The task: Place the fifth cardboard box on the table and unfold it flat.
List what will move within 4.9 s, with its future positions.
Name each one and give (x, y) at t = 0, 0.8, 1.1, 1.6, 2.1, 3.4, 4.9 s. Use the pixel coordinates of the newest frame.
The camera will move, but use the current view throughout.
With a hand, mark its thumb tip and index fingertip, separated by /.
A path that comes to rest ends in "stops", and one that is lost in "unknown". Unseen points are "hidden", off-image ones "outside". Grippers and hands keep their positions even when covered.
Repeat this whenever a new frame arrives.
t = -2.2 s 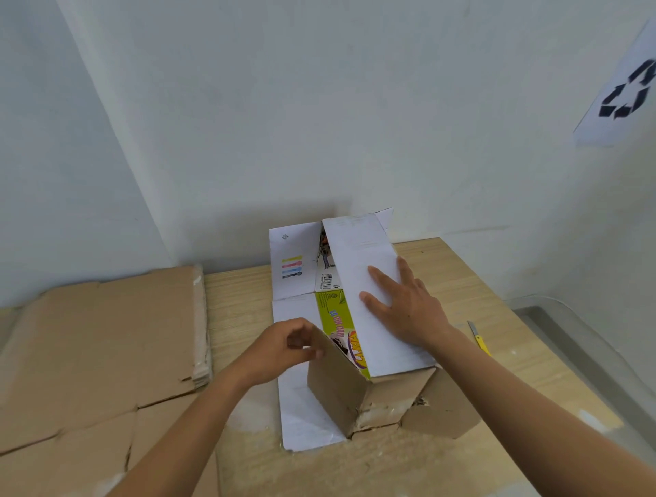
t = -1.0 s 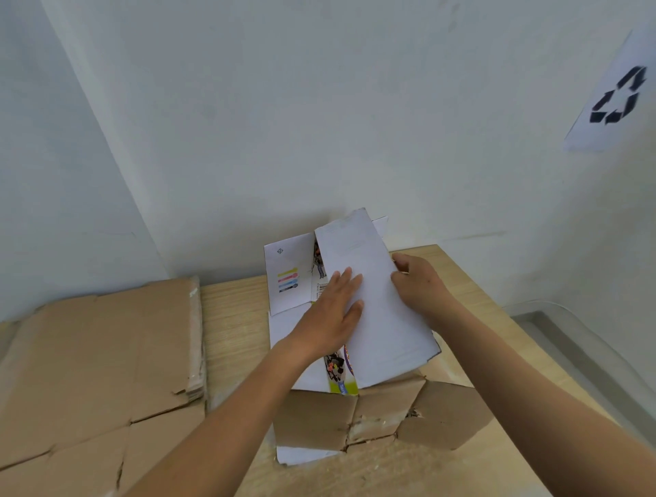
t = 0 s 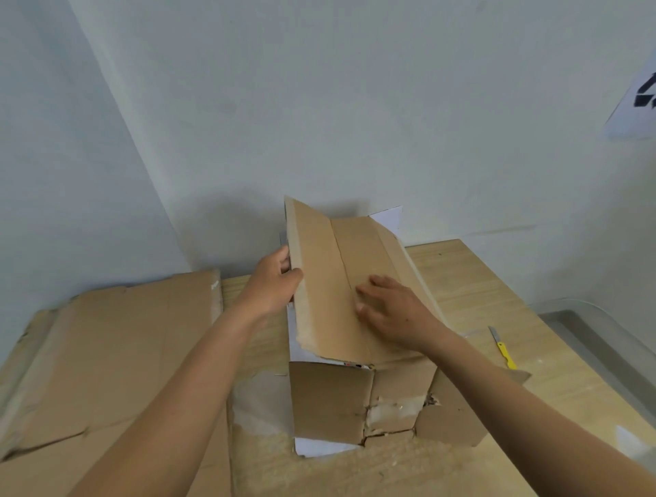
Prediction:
opened cardboard box with white printed lining: (369, 338) (376, 335) (380, 332) (392, 325) (405, 336) (380, 373) (382, 380)
left hand: (301, 270)/(314, 246) (314, 326)/(306, 316) (317, 323)/(307, 315) (313, 314)/(297, 306) (310, 331)/(283, 322) (366, 372)/(347, 346) (317, 380)/(297, 362)
right hand: (358, 302)/(358, 280) (430, 306)/(435, 292) (439, 317)/(453, 316) (472, 301)/(478, 281) (489, 298)/(489, 281) (423, 339)/(433, 314) (430, 350)/(431, 336)

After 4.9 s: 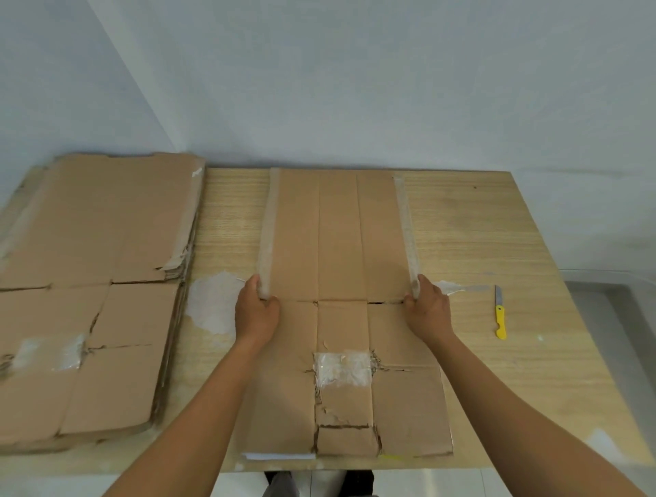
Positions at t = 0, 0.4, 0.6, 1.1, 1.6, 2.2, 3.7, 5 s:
opened cardboard box with white printed lining: (343, 313) (350, 344) (342, 331) (182, 292) (64, 289) (79, 300) (91, 298) (49, 302)
stack of flattened cardboard boxes: (87, 292) (87, 292) (87, 292) (87, 292) (87, 292) (87, 292) outside (5, 309)
left hand: (270, 296)/(256, 273) (275, 313)/(263, 290) (261, 296)/(247, 272) (64, 237)/(44, 207) outside (7, 276)/(4, 259) outside outside
right hand: (409, 296)/(419, 281) (427, 294)/(432, 274) (425, 275)/(435, 250) (273, 225)/(297, 183) (141, 241)/(173, 210) (146, 270)/(174, 241) (142, 265)/(192, 254) (80, 273)/(141, 263)

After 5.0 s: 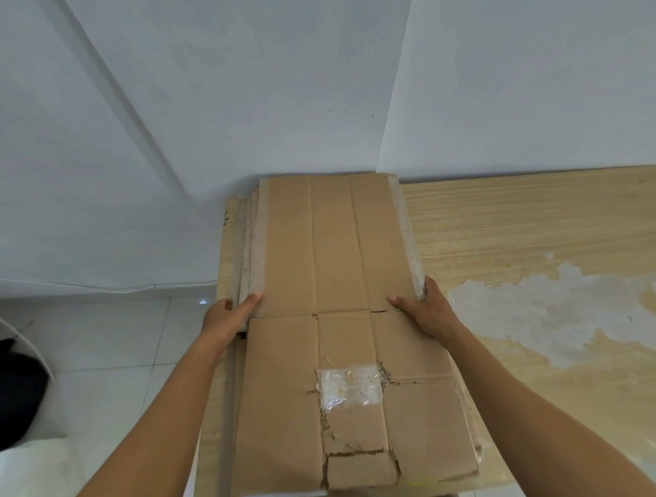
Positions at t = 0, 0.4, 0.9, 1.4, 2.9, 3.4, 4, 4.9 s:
opened cardboard box with white printed lining: (344, 328) (328, 332) (320, 329) (326, 332) outside outside outside outside
stack of flattened cardboard boxes: (333, 338) (329, 343) (322, 339) (328, 342) outside outside outside outside
left hand: (260, 294)/(238, 302) (266, 295)/(244, 300) (261, 296)/(242, 300) (261, 294)/(241, 299) outside outside outside outside/(611, 259)
right hand: (387, 295)/(414, 281) (374, 290)/(406, 277) (377, 292)/(394, 288) (378, 298)/(398, 291) outside outside outside outside

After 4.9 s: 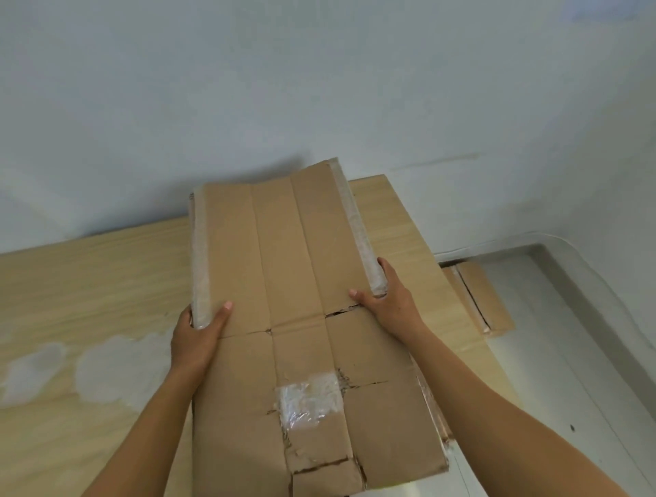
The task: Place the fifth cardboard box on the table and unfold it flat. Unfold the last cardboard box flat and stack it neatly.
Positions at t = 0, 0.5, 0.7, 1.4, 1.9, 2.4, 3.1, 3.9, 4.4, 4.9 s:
opened cardboard box with white printed lining: (300, 333) (272, 325) (271, 326) (279, 323) stops
stack of flattened cardboard boxes: (302, 343) (278, 337) (277, 338) (282, 330) stops
taped brown cardboard box: (478, 299) (478, 299) (478, 299) (478, 299) (478, 299) (478, 299) (467, 300) (542, 257) outside (565, 401)
left hand: (229, 301)/(205, 299) (207, 296)/(188, 301) (207, 299)/(182, 306) (313, 280)/(288, 259) (546, 303)/(516, 282) (515, 279)/(490, 277) (462, 308)/(443, 312) (535, 276)/(505, 276) outside/(612, 277) outside/(449, 472)
right hand: (350, 288)/(380, 255) (318, 284)/(349, 264) (317, 286)/(349, 266) (396, 275)/(408, 257) (593, 303)/(590, 287) (578, 268)/(578, 262) (487, 304)/(491, 297) (580, 265)/(584, 251) outside outside

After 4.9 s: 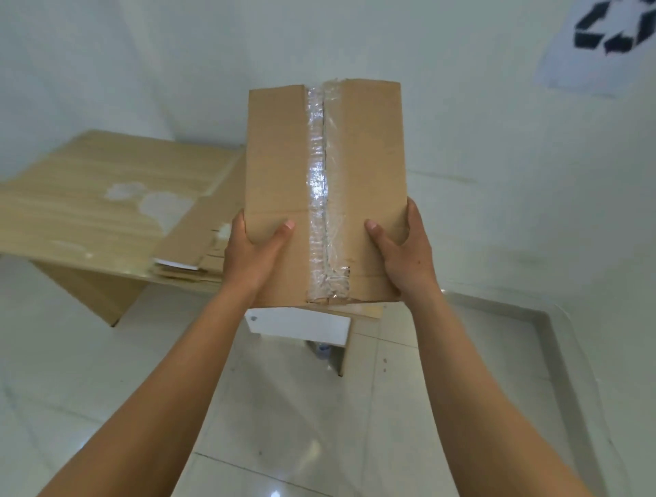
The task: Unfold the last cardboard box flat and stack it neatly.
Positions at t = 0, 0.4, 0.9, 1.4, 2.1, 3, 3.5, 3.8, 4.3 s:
taped brown cardboard box: (325, 195) (172, 175) (115, 156) (123, 166) (117, 148) (74, 133) (102, 160) (105, 159) (112, 157)
left hand: (291, 218)/(263, 207) (134, 193)/(119, 186) (83, 156)/(71, 158) (102, 166)/(99, 164) (105, 157)/(109, 155) (74, 128)/(87, 133) (72, 140)/(97, 155) (112, 159)/(119, 143) (180, 173)/(202, 171)
right hand: (371, 217)/(408, 193) (208, 193)/(255, 177) (142, 161)/(167, 160) (139, 173)/(163, 176) (122, 139)/(163, 140) (64, 124)/(90, 118) (126, 169)/(158, 167) (123, 174)/(151, 168) (246, 186)/(257, 190)

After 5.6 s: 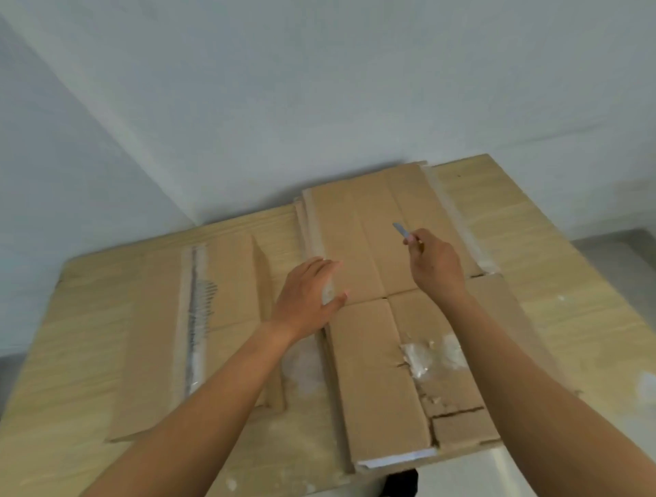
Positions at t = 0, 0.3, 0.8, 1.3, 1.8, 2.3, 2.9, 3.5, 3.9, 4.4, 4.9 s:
taped brown cardboard box: (195, 333) (195, 333) (158, 343) (151, 341) (167, 338) (175, 340) (174, 334) (135, 336) (125, 347) stops
yellow utility knife: (408, 236) (272, 263) (164, 261) (165, 255) (147, 326) (120, 437) (176, 365) (194, 356) (229, 353) (221, 350) (192, 378)
left hand: (347, 290)/(337, 267) (226, 298)/(225, 276) (149, 326)/(167, 289) (149, 323)/(164, 288) (166, 320)/(170, 290) (166, 317)/(171, 290) (196, 272)/(193, 248) (134, 290)/(119, 271) (143, 350)/(144, 313) (179, 380)/(195, 335) (180, 372)/(198, 334)
right hand: (413, 234)/(412, 241) (278, 261)/(286, 265) (184, 259)/(199, 262) (185, 252)/(199, 257) (182, 320)/(188, 326) (157, 426)/(166, 441) (197, 370)/(212, 373) (216, 348)/(223, 338) (255, 341)/(248, 342) (247, 345)/(242, 361) (224, 375)/(216, 403)

